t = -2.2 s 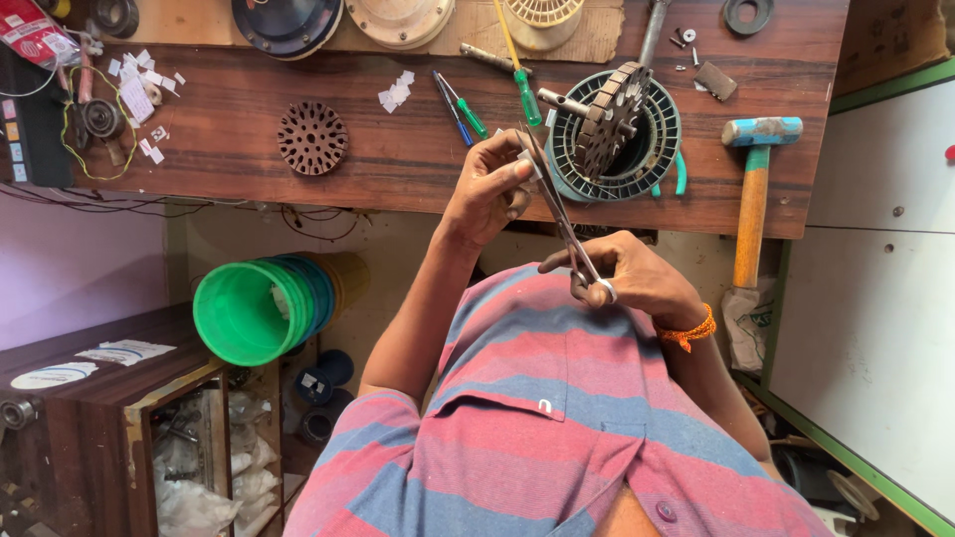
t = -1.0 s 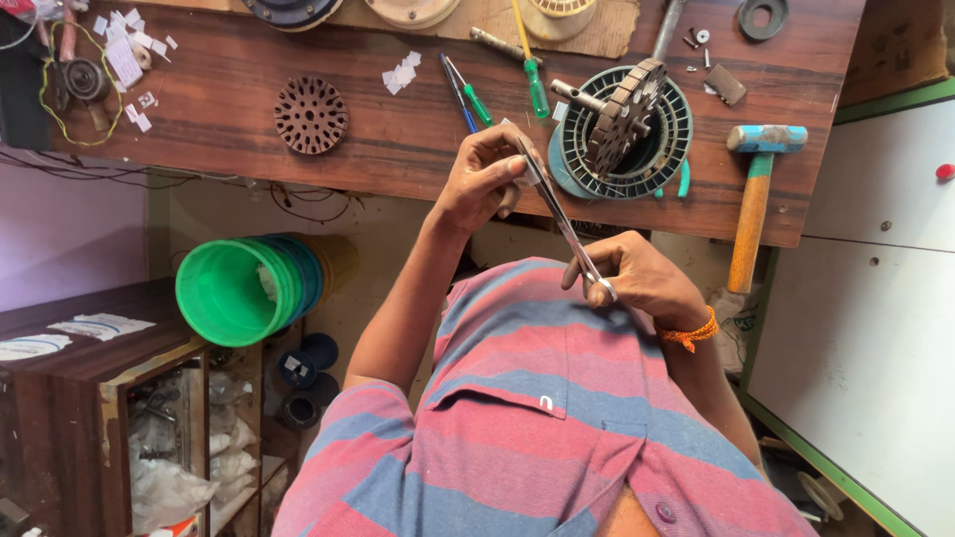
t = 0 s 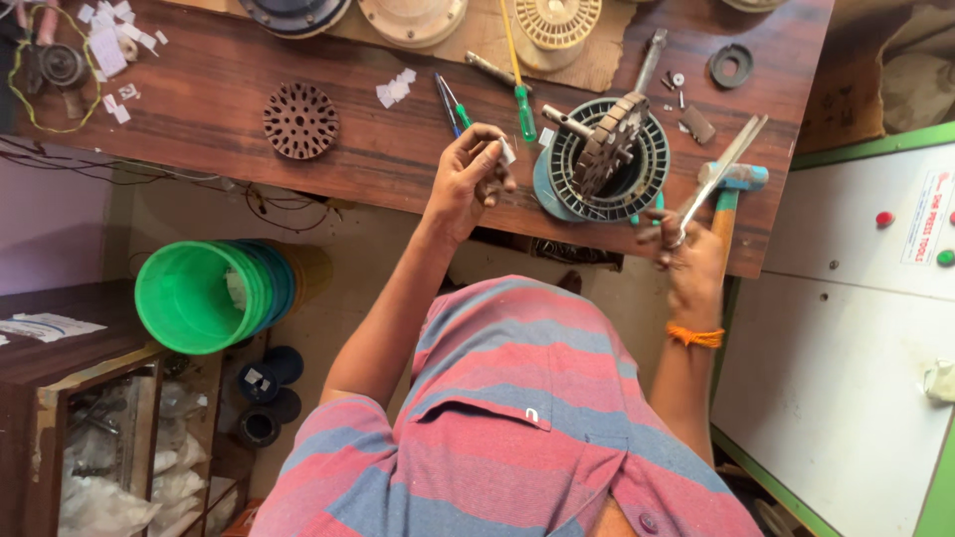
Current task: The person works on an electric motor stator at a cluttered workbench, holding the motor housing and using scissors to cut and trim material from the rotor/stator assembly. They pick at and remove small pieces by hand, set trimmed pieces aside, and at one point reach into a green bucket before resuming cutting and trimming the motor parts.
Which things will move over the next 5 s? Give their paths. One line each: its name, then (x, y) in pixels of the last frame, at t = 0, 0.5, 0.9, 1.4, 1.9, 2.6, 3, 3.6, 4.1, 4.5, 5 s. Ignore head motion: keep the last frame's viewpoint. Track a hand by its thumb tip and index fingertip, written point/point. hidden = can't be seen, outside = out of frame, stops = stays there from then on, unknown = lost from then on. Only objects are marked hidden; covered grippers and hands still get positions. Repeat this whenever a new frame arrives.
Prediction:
steel scissors: (715, 179) (699, 204) (778, 195) stops
slotted stator core on a shaft: (607, 145) (607, 145) (607, 145) (607, 145) (607, 145) (607, 145) (607, 145) (607, 145) (607, 145) (640, 121) (654, 115)
small white insulation paper piece: (506, 152) (551, 185) (617, 195) (670, 181) (664, 208) (664, 210) (705, 249) (687, 250) (726, 171) hidden hidden
left hand: (503, 142)/(510, 136) (549, 186)/(543, 155) (610, 196)/(611, 184) (668, 183)/(673, 172) (664, 197)/(662, 191) (665, 219)/(669, 201) (706, 266)/(707, 258) (691, 244)/(675, 244) (673, 170)/(679, 142) (668, 157)/(674, 106) (683, 147)/(691, 93)
right hand: (664, 209)/(646, 210) (663, 239)/(685, 239) (703, 183)/(713, 171) (667, 193)/(673, 178) (671, 202)/(678, 187) (678, 214)/(679, 206) (701, 245)/(706, 244) (686, 250)/(689, 258) (736, 179)/(741, 182) (706, 132)/(721, 125) (717, 121)/(728, 107)

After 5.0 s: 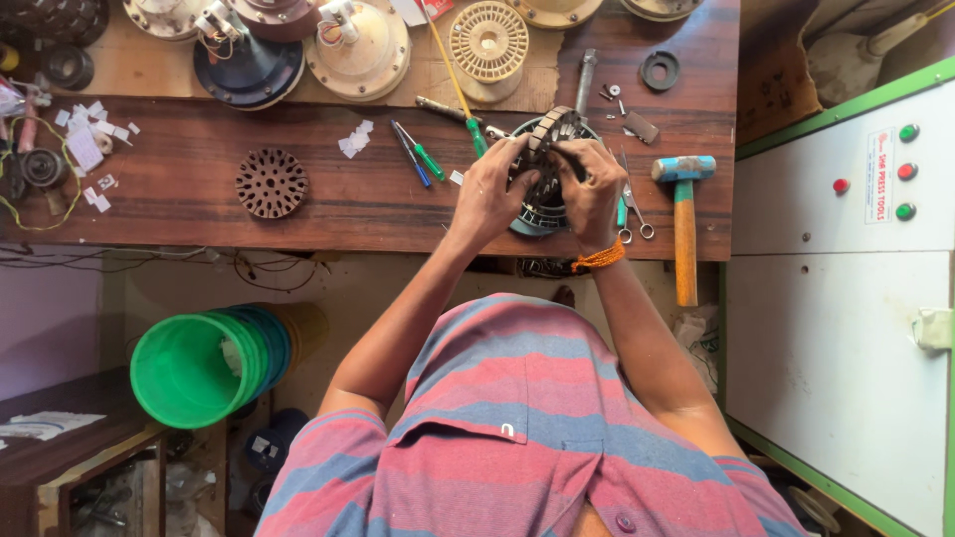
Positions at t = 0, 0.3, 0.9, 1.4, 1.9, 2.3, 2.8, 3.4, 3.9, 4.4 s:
steel scissors: (630, 203) (630, 203) (630, 203) (630, 203) (630, 203) (630, 203) (644, 179) (663, 189) (559, 187) (542, 185)
slotted stator core on a shaft: (546, 146) (551, 144) (564, 115) stops
small white insulation paper piece: (457, 178) (457, 178) (457, 178) (484, 218) (453, 217) (445, 185) (433, 143) (505, 145) (531, 161) (515, 160)
left hand: (537, 175)/(531, 136) (543, 168)/(538, 130) (450, 158)/(447, 141) (482, 222)/(498, 194) (453, 204)/(455, 198) (447, 172)/(453, 166) (434, 133)/(438, 130) (504, 135)/(498, 117) (537, 141)/(535, 107) (514, 138)/(524, 135)
right hand: (554, 154)/(557, 143) (556, 151)/(558, 139) (614, 232)/(616, 239) (627, 221)/(621, 226) (665, 212)/(648, 218) (652, 187)/(658, 183) (633, 211)/(648, 193) (622, 245)/(615, 224) (570, 287)/(521, 257) (549, 280)/(520, 258)

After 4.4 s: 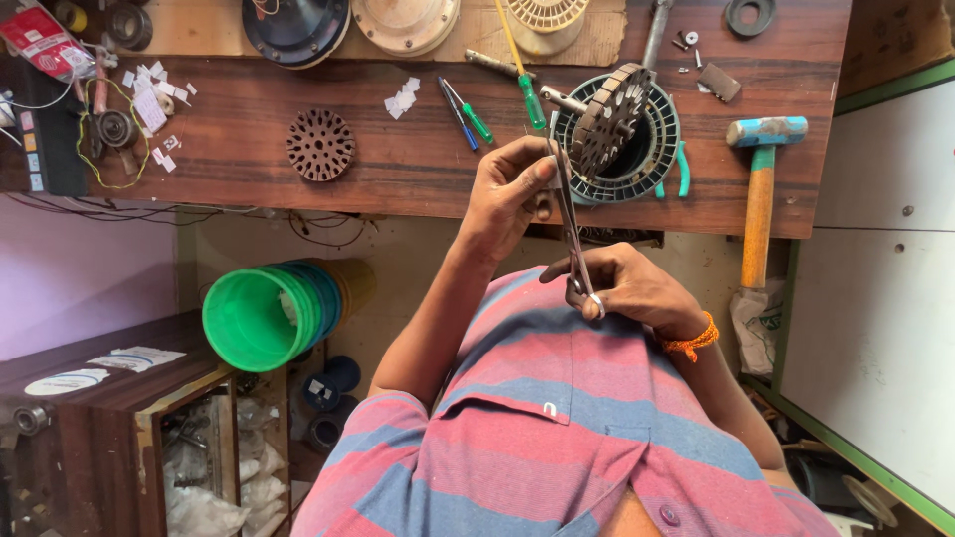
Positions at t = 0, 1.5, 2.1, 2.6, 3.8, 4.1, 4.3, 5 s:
steel scissors: (570, 224) (579, 231) (785, 146) (710, 182) (588, 218) (584, 217) (581, 215) (576, 221)
small white insulation paper piece: (552, 167) (545, 177) (591, 205) (629, 227) (568, 169) (557, 168) (553, 169) (549, 176)
left hand: (546, 163)/(558, 157) (541, 168)/(549, 169) (584, 178)/(609, 157) (615, 218)/(614, 188) (557, 165)/(571, 155) (555, 164)/(562, 158) (552, 166)/(558, 157) (544, 168)/(550, 164)
right hand: (574, 314)/(547, 283) (599, 313)/(588, 306) (683, 215)/(659, 183) (611, 222)/(619, 208) (614, 317)/(576, 288) (603, 308)/(580, 286) (596, 303)/(577, 286) (598, 309)/(582, 293)

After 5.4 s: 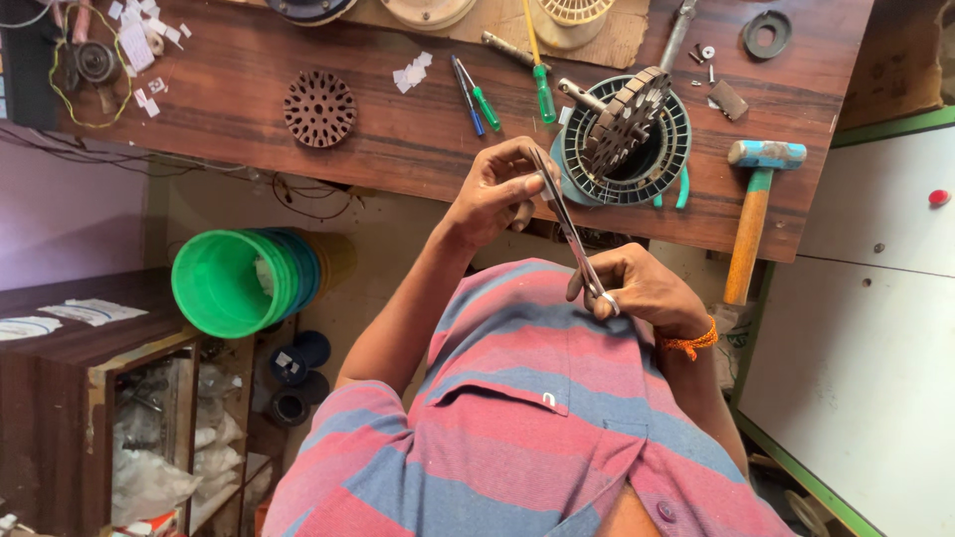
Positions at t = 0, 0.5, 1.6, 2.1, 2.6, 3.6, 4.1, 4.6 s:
steel scissors: (570, 231) (572, 235) (698, 177) stops
small white insulation paper piece: (543, 186) (543, 190) (602, 226) (636, 223) (640, 226) (650, 180) (660, 208) (653, 193)
left hand: (536, 179)/(542, 172) (539, 187)/(547, 178) (594, 228)/(596, 185) (634, 223)/(634, 206) (640, 222)/(647, 210) (643, 180)/(639, 178) (657, 224)/(666, 207) (656, 197)/(648, 193)
right hand: (585, 314)/(575, 301) (596, 327)/(589, 306) (724, 191)/(737, 173) (638, 233)/(642, 219) (641, 231)/(646, 224) (653, 188)/(657, 171) (664, 209)/(659, 209) (658, 197)/(658, 192)

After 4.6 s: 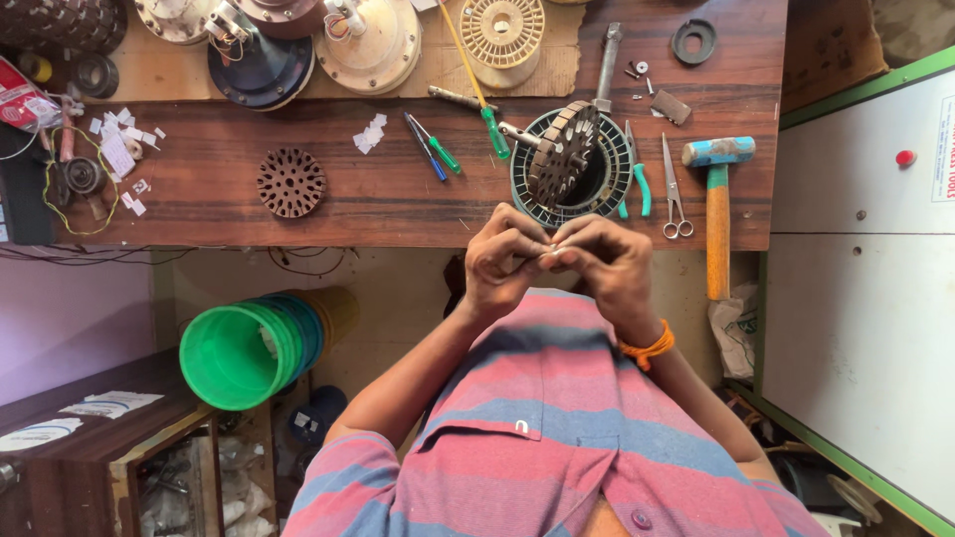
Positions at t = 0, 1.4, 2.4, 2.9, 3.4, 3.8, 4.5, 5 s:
teal-handled pliers: (634, 170) (634, 170) (562, 203) (513, 205) (539, 221) (541, 208) (548, 214) (555, 212)
slotted stator core on a shaft: (563, 152) (529, 163) (506, 157) (519, 156) (535, 162) (535, 156) stops
left hand: (555, 254)/(547, 253) (527, 167)/(510, 141) (453, 167)/(433, 156) (469, 157)/(450, 142) (501, 178)/(486, 161) (501, 163)/(488, 143) (514, 169)/(500, 147) (516, 167)/(503, 144)
right hand: (561, 252)/(560, 248) (665, 198)/(665, 191) (560, 241)/(548, 178) (525, 238)/(511, 186) (545, 247)/(536, 198) (551, 234)/(539, 181) (540, 232)/(537, 233) (553, 237)/(548, 229)

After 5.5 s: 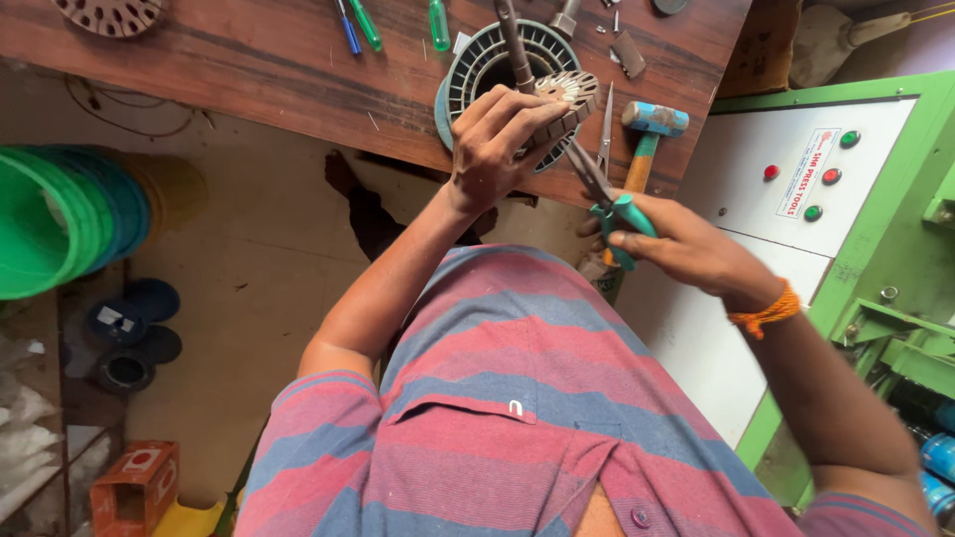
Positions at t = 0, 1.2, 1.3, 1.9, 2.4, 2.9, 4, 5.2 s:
teal-handled pliers: (607, 204) outside outside (583, 132) (559, 147) (529, 92) (445, 29) (445, 29)
slotted stator core on a shaft: (548, 113) outside outside outside outside outside outside outside
left hand: (560, 131)/(560, 104) (485, 79)/(476, 48) (486, 83)/(482, 54) outside outside (423, 37)/(419, 5) outside (348, 39)/(348, 38)
right hand: (611, 236)/(590, 221) (581, 120)/(590, 147) (587, 111)/(597, 142) (605, 185)/(586, 173) (530, 161)/(532, 145) (503, 107)/(519, 78) (588, 143)/(583, 133) (374, 81)/(369, 56)

